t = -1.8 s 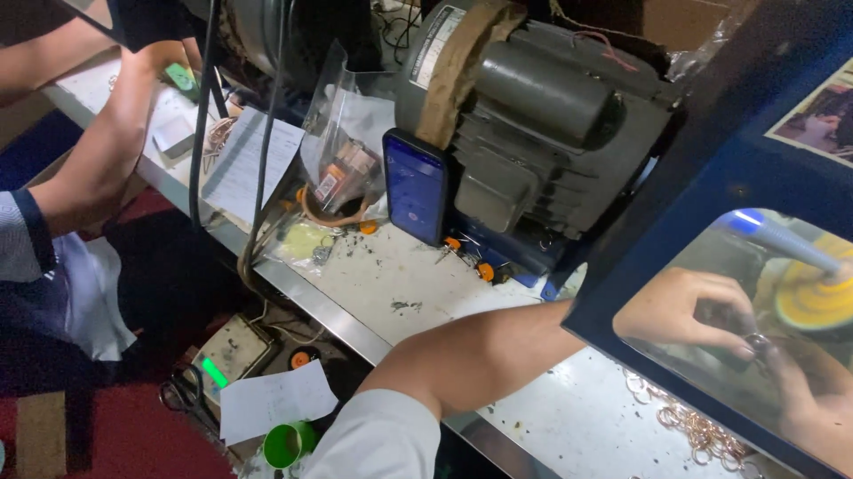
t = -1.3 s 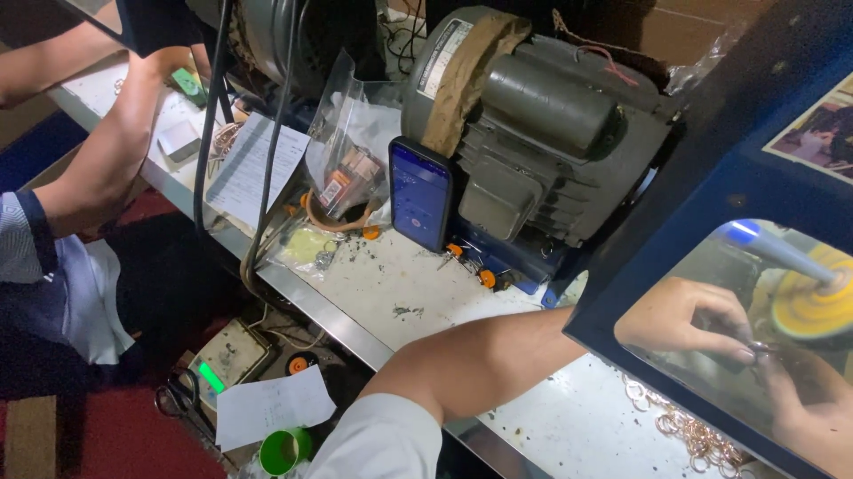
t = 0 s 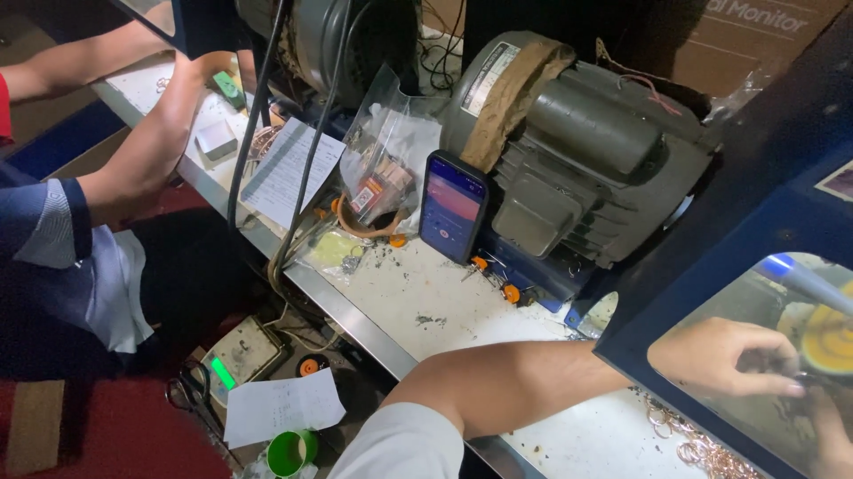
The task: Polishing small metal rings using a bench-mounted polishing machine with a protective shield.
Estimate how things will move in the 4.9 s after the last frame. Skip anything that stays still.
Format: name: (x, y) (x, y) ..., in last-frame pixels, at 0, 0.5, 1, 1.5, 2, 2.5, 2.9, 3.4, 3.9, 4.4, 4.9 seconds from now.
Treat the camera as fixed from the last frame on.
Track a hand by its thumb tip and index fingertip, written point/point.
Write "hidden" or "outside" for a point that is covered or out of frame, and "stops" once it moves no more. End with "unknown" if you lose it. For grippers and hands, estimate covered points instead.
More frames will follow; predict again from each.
left hand: (794, 390)/(792, 381) (806, 382)/(791, 380) (806, 375)/(806, 367) (812, 378)/(805, 377) (798, 384)/(791, 377) (801, 384)/(797, 377) (803, 368)/(802, 373) (804, 371)/(799, 370) (809, 378)/(804, 378) (802, 374)/(798, 372) (807, 384)/(800, 377)

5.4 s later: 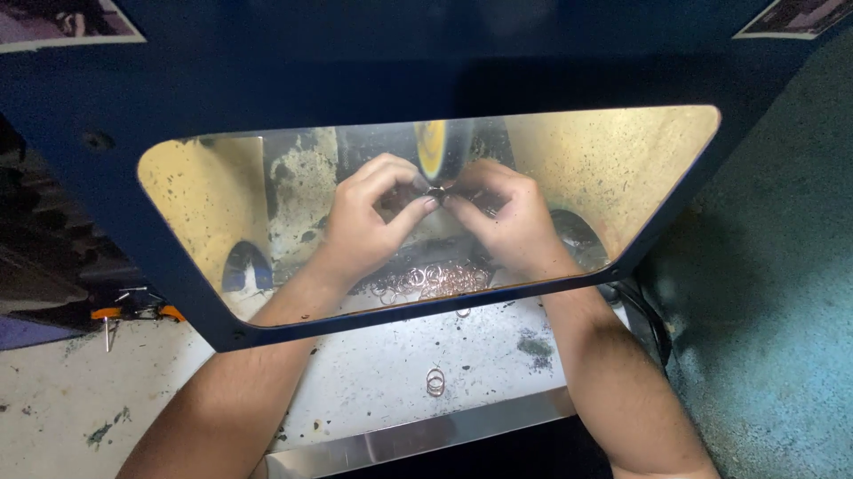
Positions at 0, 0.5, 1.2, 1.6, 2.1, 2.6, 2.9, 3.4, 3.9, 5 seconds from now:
small metal ring: (436, 193) (426, 179) (433, 210) stops
left hand: (437, 197)/(428, 187) (434, 189)/(431, 187) (441, 221)/(425, 220) (437, 234)/(425, 224) (440, 227)/(434, 211) (442, 222)/(439, 209) (438, 224)/(438, 208) stops
right hand: (445, 196)/(443, 184) (441, 183)/(432, 186) (438, 206)/(436, 196) (438, 217)/(430, 219) (444, 212)/(441, 206) stops

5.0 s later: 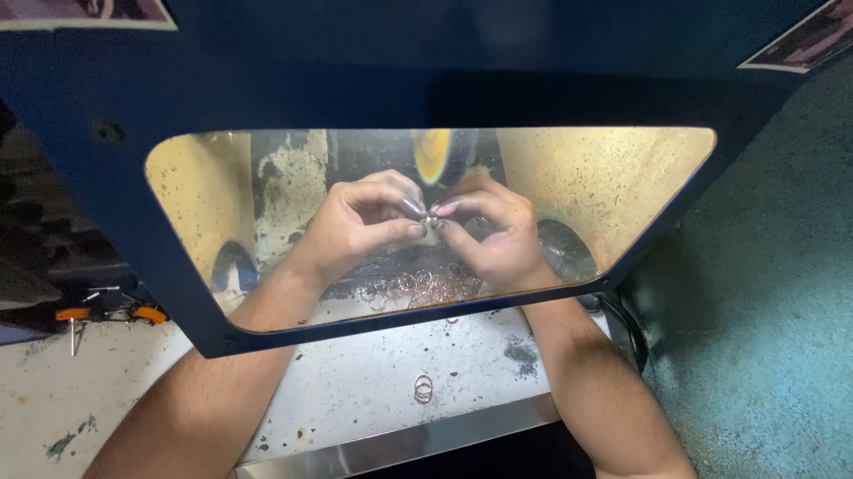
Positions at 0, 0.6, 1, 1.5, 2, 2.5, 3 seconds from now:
small metal ring: (431, 220) (430, 211) (438, 188) (439, 181) (440, 182) (448, 181) (445, 166)
left hand: (429, 230)/(429, 214) (427, 221)/(424, 202) (432, 194)/(434, 192) (430, 195)/(435, 191) (430, 203)/(433, 195) (430, 200)/(435, 190) (436, 181)/(439, 188)
right hand: (437, 218)/(434, 211) (441, 214)/(437, 206) (443, 189)/(439, 186) (445, 182)/(445, 185) (448, 186)/(444, 189) (463, 186)/(457, 184) (459, 193)/(460, 187)

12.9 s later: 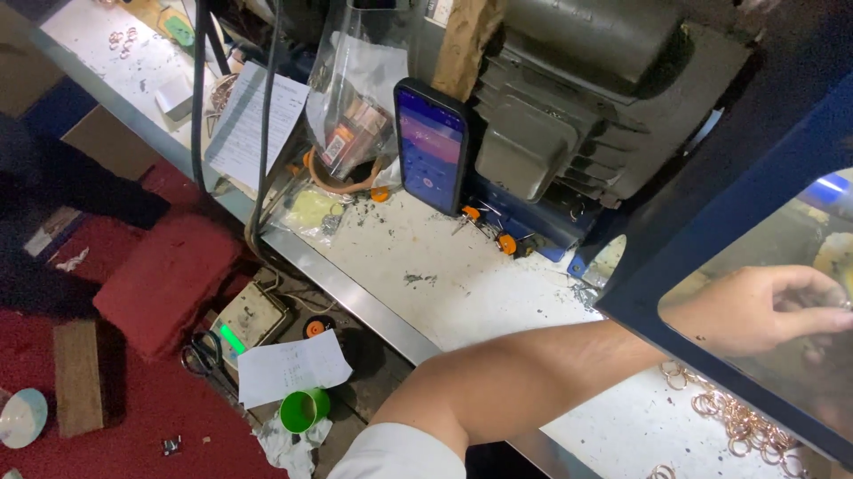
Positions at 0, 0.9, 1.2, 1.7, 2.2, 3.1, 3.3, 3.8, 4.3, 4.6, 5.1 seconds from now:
small metal ring: (848, 306) (846, 303) (846, 303) outside outside (829, 319) (830, 318) (822, 305) (816, 295) (817, 299) (833, 331)
green polishing compound bar: hidden hidden hidden hidden hidden hidden (799, 341) (822, 335) outside (775, 328) hidden
left hand: (843, 320)/(846, 310) (840, 323)/(832, 320) outside outside outside (838, 318)/(848, 305) (835, 315)/(852, 300) (824, 305)/(841, 290) (816, 294)/(833, 279) (826, 305)/(838, 285) (834, 341)/(847, 313)

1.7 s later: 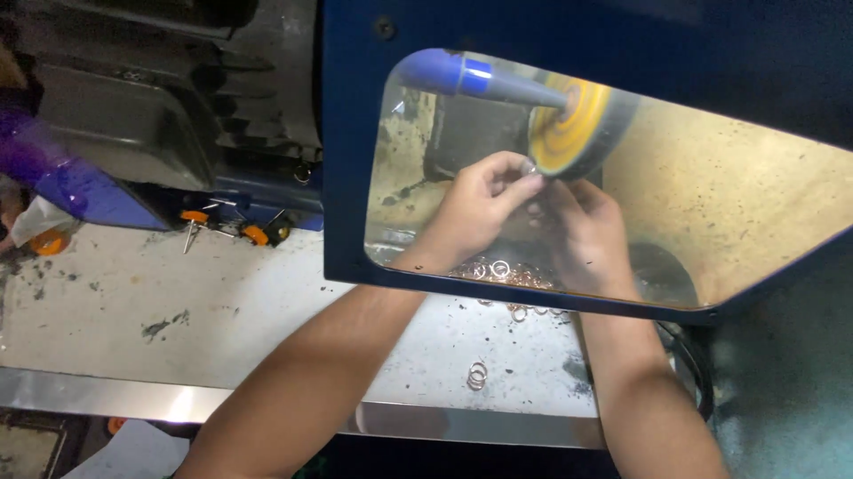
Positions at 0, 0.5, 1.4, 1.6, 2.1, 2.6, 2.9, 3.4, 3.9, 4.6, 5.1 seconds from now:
small metal ring: (536, 170) (534, 209) (512, 189) (511, 189) (504, 180) (498, 173) (501, 176) (518, 197) (523, 200) (517, 196) (532, 190)
green polishing compound bar: hidden hidden hidden (515, 210) (524, 199) (545, 188) (498, 207) hidden hidden hidden hidden
left hand: (543, 184)/(544, 176) (531, 216)/(532, 197) (516, 186)/(519, 173) (513, 185)/(518, 168) (505, 179)/(509, 162) (498, 172)/(502, 155) (507, 178)/(508, 158) (521, 206)/(521, 180) (519, 211)/(519, 191) (514, 201)/(513, 184) (517, 205)/(520, 188)
right hand: (545, 179)/(537, 189) (541, 210)/(544, 202) (507, 209)/(521, 178) (510, 213)/(524, 178) (503, 202)/(524, 182) (526, 180)/(538, 177) (485, 212)/(503, 189) (521, 199)/(521, 187) (527, 196)/(529, 189) (522, 206)/(524, 197) (542, 190)/(546, 179)

